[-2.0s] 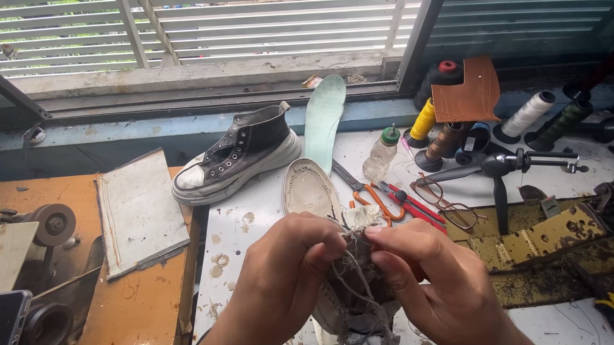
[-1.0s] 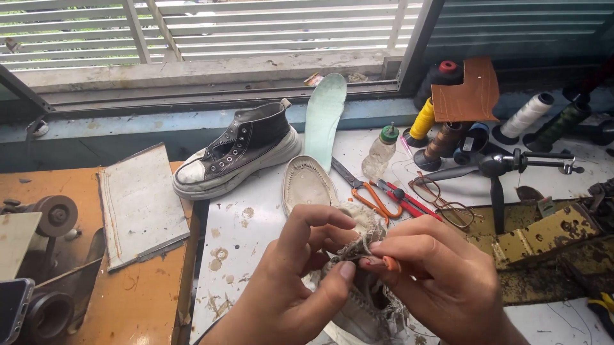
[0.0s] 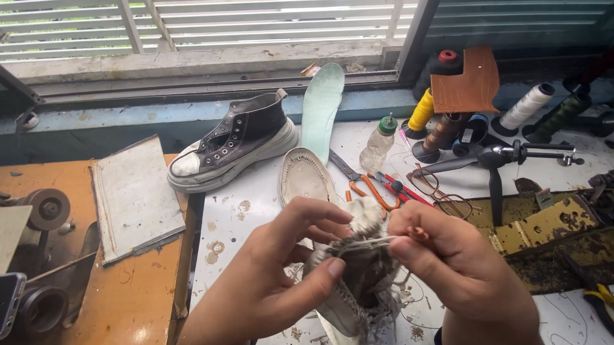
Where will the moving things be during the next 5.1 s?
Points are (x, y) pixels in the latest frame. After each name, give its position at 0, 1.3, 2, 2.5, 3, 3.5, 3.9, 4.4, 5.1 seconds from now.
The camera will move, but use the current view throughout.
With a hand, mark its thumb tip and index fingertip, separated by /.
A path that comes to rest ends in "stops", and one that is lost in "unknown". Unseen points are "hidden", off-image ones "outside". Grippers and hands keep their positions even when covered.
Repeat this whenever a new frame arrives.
torn canvas sneaker upper: (353, 278) (331, 267) (328, 254) (334, 282) (327, 269) (330, 274) (335, 278) (334, 277) (337, 268)
orange-handled seam ripper: (417, 234) (446, 172) (332, 291) (347, 288) (363, 285) (380, 282) (370, 270) (377, 266) (383, 283)
left hand: (338, 263)/(346, 226) (306, 221)/(315, 219) (312, 254)/(291, 219) (304, 297)/(318, 300) (299, 249)/(303, 250) (325, 278)/(313, 218) (341, 293)/(334, 277) (335, 285)/(335, 278) (330, 283)/(314, 271)
right hand: (397, 243)/(398, 257) (439, 177)/(428, 161) (319, 300)/(307, 287) (356, 263)/(359, 245) (346, 338)/(333, 319) (345, 297)/(337, 268) (349, 305)/(352, 281) (351, 284)/(358, 280) (348, 298)/(352, 278)

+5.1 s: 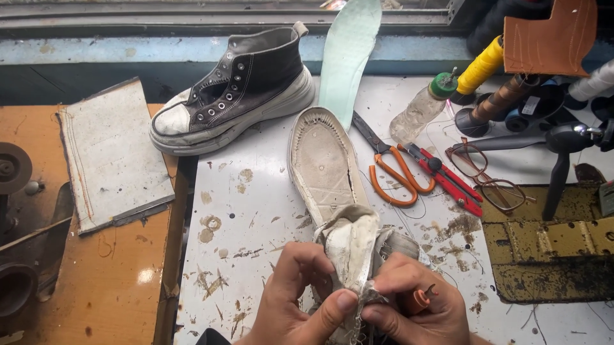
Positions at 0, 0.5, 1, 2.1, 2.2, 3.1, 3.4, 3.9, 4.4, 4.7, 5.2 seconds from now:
torn canvas sneaker upper: (357, 273) (359, 273) (364, 273) (344, 288) (345, 287) (345, 291) (344, 293) (347, 298) (335, 290) (341, 288) (333, 292)
orange-handled seam ripper: (418, 300) (403, 302) (414, 314) (370, 315) (373, 319) (369, 329) (368, 332) (363, 337) (392, 322) (401, 315) (441, 263)
left hand: (348, 294)/(326, 273) (353, 297)/(322, 256) (346, 312)/(320, 287) (342, 330)/(332, 318) (344, 326)/(332, 304) (344, 324)/(350, 330) (333, 333)/(338, 327) (299, 313)/(316, 284) (321, 342)/(344, 324) (333, 339)/(310, 289) (266, 285)/(247, 234)
right hand: (369, 312)/(376, 288) (360, 310)/(364, 302) (365, 336)/(373, 323) (379, 335)/(369, 302) (380, 334)/(371, 308) unknown

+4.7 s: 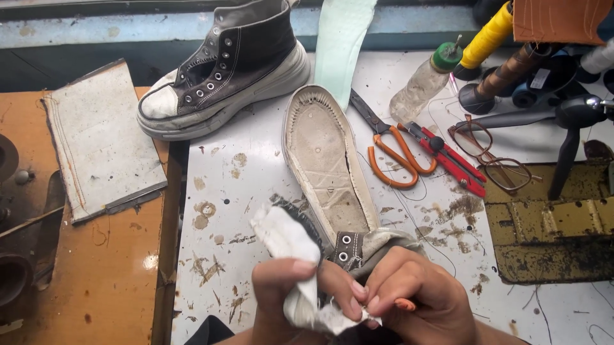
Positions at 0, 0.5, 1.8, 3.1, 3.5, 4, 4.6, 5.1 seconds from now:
torn canvas sneaker upper: (341, 278) (332, 281) (360, 289) (336, 275) (343, 272) (350, 270) (344, 262) (345, 261)
orange-handled seam ripper: (404, 305) (446, 250) (421, 299) (364, 300) (364, 300) (363, 290) (362, 278) (355, 271)
left hand: (332, 331)/(308, 280) (263, 276)/(242, 224) (366, 337)/(346, 290) (326, 286)/(320, 277) (327, 277)/(328, 280) (329, 294)/(339, 289) (328, 281)/(339, 271) (331, 293)/(347, 283)
right hand: (380, 312)/(372, 310) (412, 265)/(416, 258) (383, 300)/(377, 296) (385, 316)/(367, 294) (385, 308)/(366, 289) (376, 289)/(369, 277) (378, 285)/(355, 272) (371, 289)/(365, 276)

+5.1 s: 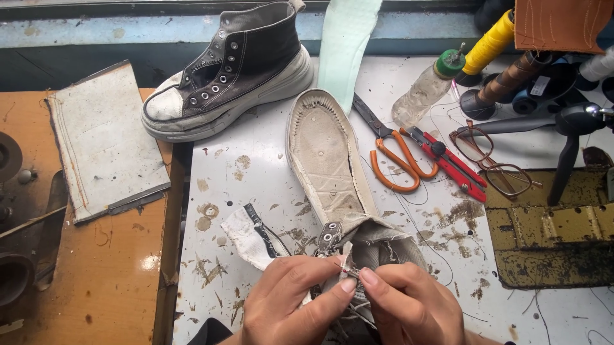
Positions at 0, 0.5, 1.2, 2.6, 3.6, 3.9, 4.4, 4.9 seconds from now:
torn canvas sneaker upper: (350, 264) (371, 283) (367, 288) (352, 282) (350, 278) (346, 283) (369, 282) (364, 286)
orange-handled seam ripper: (359, 274) (448, 263) (445, 300) (393, 292) (383, 300) (371, 302) (507, 272) (420, 318)
left hand: (336, 295)/(351, 286) (372, 300)/(367, 293) (362, 314)/(350, 319) (337, 283)/(336, 314) (349, 295)/(350, 311) (355, 298)/(355, 317) (382, 320)/(382, 322) (354, 320)/(358, 319)
right hand: (374, 292)/(368, 279) (421, 296)/(417, 255) (397, 305)/(404, 316) (401, 286)/(399, 283) (399, 306)/(381, 292) (380, 312)/(379, 298) (493, 311)/(482, 274) (395, 317)/(385, 314)

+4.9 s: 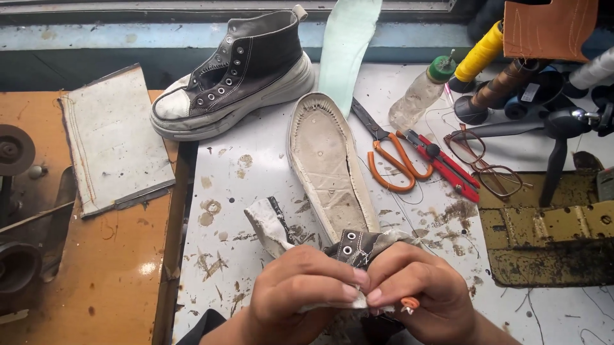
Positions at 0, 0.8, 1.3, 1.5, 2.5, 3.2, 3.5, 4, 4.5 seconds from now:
torn canvas sneaker upper: (357, 273) (365, 289) (363, 301) (363, 282) (351, 265) (361, 277) (351, 286) (349, 289) (348, 295)
orange-handled seam ripper: (410, 304) (448, 293) (460, 322) (435, 278) (381, 287) (460, 243) (415, 265) (386, 263) (394, 273)
left hand: (346, 301)/(350, 302) (372, 332)/(369, 322) (340, 335)/(333, 325) (363, 309)/(331, 300) (356, 292)/(349, 307) (360, 316)/(369, 313) (324, 285)/(313, 283) (328, 266)/(322, 263) (332, 265)/(321, 265)
right hand: (386, 303)/(377, 301) (403, 299)/(408, 297) (406, 331)/(413, 327) (393, 287)/(395, 276) (393, 284)/(383, 275) (449, 258)/(439, 256) (395, 286)/(390, 257) (362, 287)/(360, 259) (351, 301)/(357, 279)

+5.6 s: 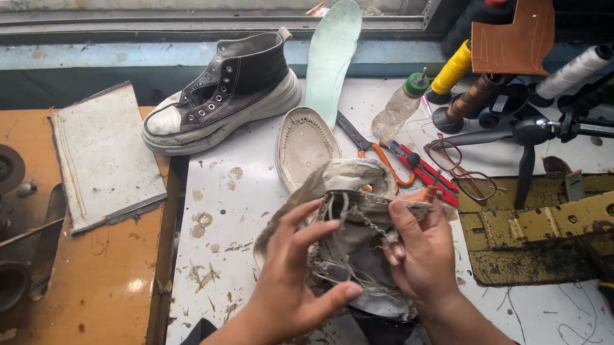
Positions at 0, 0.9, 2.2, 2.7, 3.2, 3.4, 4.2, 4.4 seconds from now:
torn canvas sneaker upper: (353, 244) (316, 250) (335, 265) (321, 262) (315, 257) (318, 259) (325, 263) (327, 263)
orange-handled seam ripper: (425, 196) (433, 209) (401, 244) (361, 279) (354, 268) (350, 266) (353, 271) (353, 272)
left hand: (355, 288)/(331, 227) (293, 247)/(279, 188) (340, 284)/(316, 260) (325, 280)/(326, 234) (317, 276)/(323, 231) (311, 267)/(323, 232) (324, 279)/(333, 233) (326, 284)/(339, 236)
right hand: (398, 205)/(401, 210) (407, 216)/(389, 213) (366, 251)/(375, 245) (374, 294)/(365, 267) (355, 275)/(353, 256) (353, 272)/(351, 253) (357, 279)/(350, 261) (362, 273)/(360, 278)

